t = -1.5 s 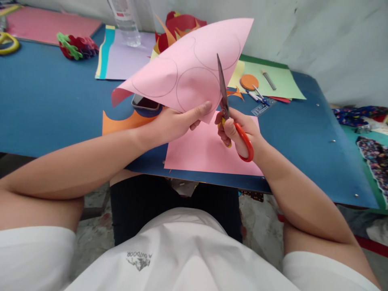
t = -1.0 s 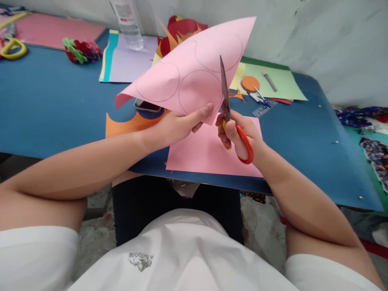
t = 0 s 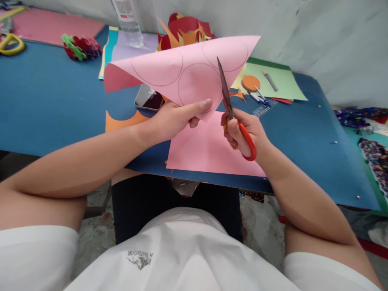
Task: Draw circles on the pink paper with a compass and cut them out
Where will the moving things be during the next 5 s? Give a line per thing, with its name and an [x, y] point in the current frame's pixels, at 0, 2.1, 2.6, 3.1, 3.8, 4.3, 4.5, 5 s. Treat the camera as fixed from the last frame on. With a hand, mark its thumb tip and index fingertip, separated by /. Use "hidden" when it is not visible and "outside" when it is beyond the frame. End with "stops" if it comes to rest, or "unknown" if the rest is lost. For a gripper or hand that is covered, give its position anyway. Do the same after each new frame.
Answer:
pink paper with drawn circles: [187, 69] [191, 68] [189, 63] [188, 57] [187, 57] [188, 59] [188, 61] [187, 63]
left hand: [213, 101]/[195, 116] [208, 89]/[198, 96] [211, 82]/[198, 88] [207, 78]/[198, 88] [199, 73]/[202, 73] [208, 81]/[203, 80] [207, 86]/[203, 81] [205, 89]/[202, 81]
right hand: [225, 118]/[223, 129] [226, 120]/[225, 130] [226, 118]/[225, 130] [227, 115]/[227, 130] [224, 117]/[228, 130] [232, 118]/[227, 131] [230, 118]/[229, 133] [229, 119]/[230, 135]

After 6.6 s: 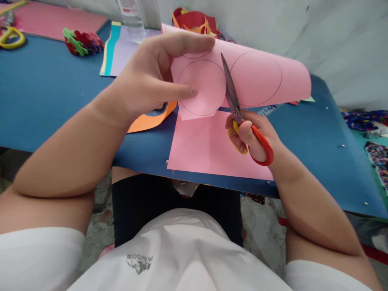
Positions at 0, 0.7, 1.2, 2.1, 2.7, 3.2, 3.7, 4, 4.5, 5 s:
pink paper with drawn circles: [236, 73] [235, 72] [233, 72] [222, 47] [230, 60] [231, 73] [232, 73] [233, 74] [234, 77] [235, 78]
left hand: [200, 94]/[215, 43] [198, 96]/[215, 45] [199, 97]/[220, 46] [178, 117]/[203, 21] [170, 108]/[206, 15] [169, 127]/[211, 33] [172, 127]/[211, 31] [178, 121]/[211, 31] [172, 130]/[213, 39] [187, 118]/[217, 44]
right hand: [239, 121]/[230, 133] [237, 120]/[231, 135] [239, 122]/[235, 138] [244, 113]/[233, 133] [245, 120]/[234, 134] [237, 129]/[235, 138] [235, 129]/[234, 139] [237, 131]/[231, 138] [234, 132]/[231, 137] [233, 132]/[230, 138]

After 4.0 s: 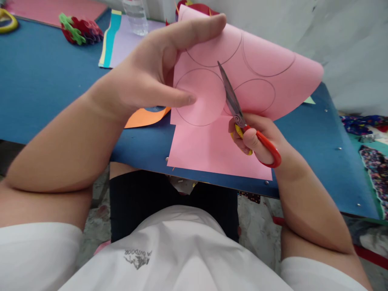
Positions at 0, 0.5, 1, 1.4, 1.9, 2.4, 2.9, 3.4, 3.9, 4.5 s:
pink paper with drawn circles: [239, 69] [240, 71] [240, 73] [240, 75] [240, 74] [238, 82] [237, 83] [235, 88] [234, 90] [232, 94]
red and yellow handled scissors: [239, 118] [238, 118] [237, 118] [237, 117] [239, 118] [238, 121] [238, 123] [238, 124] stops
left hand: [179, 116]/[218, 21] [173, 125]/[220, 30] [189, 113]/[223, 36] [185, 115]/[222, 32] [197, 100]/[222, 34] [205, 102]/[229, 42] [211, 109]/[227, 46] [197, 116]/[228, 59] [194, 114]/[228, 68] [189, 116]/[221, 76]
right hand: [240, 128]/[233, 136] [238, 129]/[232, 135] [237, 129]/[232, 136] [236, 129]/[233, 136] [238, 131]/[235, 137] [237, 132]/[235, 140] [235, 133]/[236, 141] [237, 136]/[237, 143] [240, 137]/[239, 146] [240, 137]/[240, 147]

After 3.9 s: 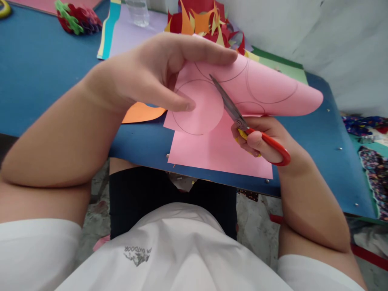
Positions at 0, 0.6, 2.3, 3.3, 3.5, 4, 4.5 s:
pink paper with drawn circles: [239, 86] [237, 90] hidden [228, 78] [230, 78] [231, 74] [231, 61]
red and yellow handled scissors: [241, 124] [241, 124] [244, 122] [243, 119] [246, 121] [248, 124] [254, 122]
left hand: [197, 110]/[232, 62] [191, 112]/[225, 70] unknown
right hand: [244, 134]/[241, 144] [243, 135]/[242, 145] [238, 136]/[244, 141] [243, 133]/[240, 137] [248, 133]/[240, 138] [254, 134]/[240, 141] [267, 128]/[244, 142]

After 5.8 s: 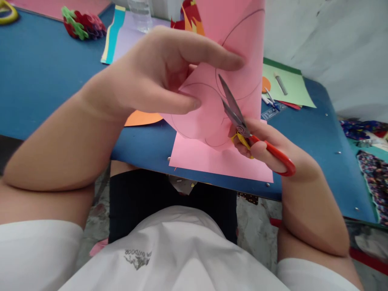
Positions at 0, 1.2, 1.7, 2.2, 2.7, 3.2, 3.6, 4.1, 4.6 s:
pink paper with drawn circles: [236, 81] [240, 91] [239, 91] [240, 95] [241, 87] [242, 100] [239, 109] [247, 109] [254, 109]
red and yellow handled scissors: [244, 129] [237, 129] [238, 129] [237, 129] [236, 133] [235, 136] [234, 140] stops
left hand: [215, 100]/[239, 63] [219, 99]/[242, 77] [221, 115]/[242, 77] [209, 107]/[241, 82] [205, 115]/[239, 95] [209, 124]/[226, 107] [206, 117]/[220, 99] unknown
right hand: [250, 146]/[233, 141] [245, 154]/[240, 153] [242, 153]/[237, 150] [239, 151]/[232, 147] [237, 156]/[232, 150] [236, 159]/[238, 154] [237, 160]/[252, 158] [232, 166]/[250, 158] [235, 162]/[247, 157]

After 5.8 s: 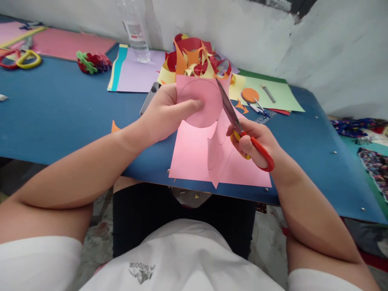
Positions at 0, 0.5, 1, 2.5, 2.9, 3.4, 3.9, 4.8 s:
pink paper with drawn circles: [213, 117] [214, 122] [221, 116] [217, 109] [217, 111] [216, 113] [217, 114] [207, 113]
left hand: [206, 103]/[203, 102] [204, 109]/[202, 104] [207, 107]/[200, 111] [206, 118]/[214, 115] [202, 115]/[209, 117] [201, 116]/[201, 118] [204, 118]/[201, 117] [209, 113]/[205, 105]
right hand: [236, 142]/[228, 139] [232, 146]/[227, 140] [228, 144]/[222, 141] [231, 150]/[226, 142] [230, 150]/[226, 142] [229, 151]/[229, 145] [231, 153]/[230, 147] [233, 150]/[232, 146]

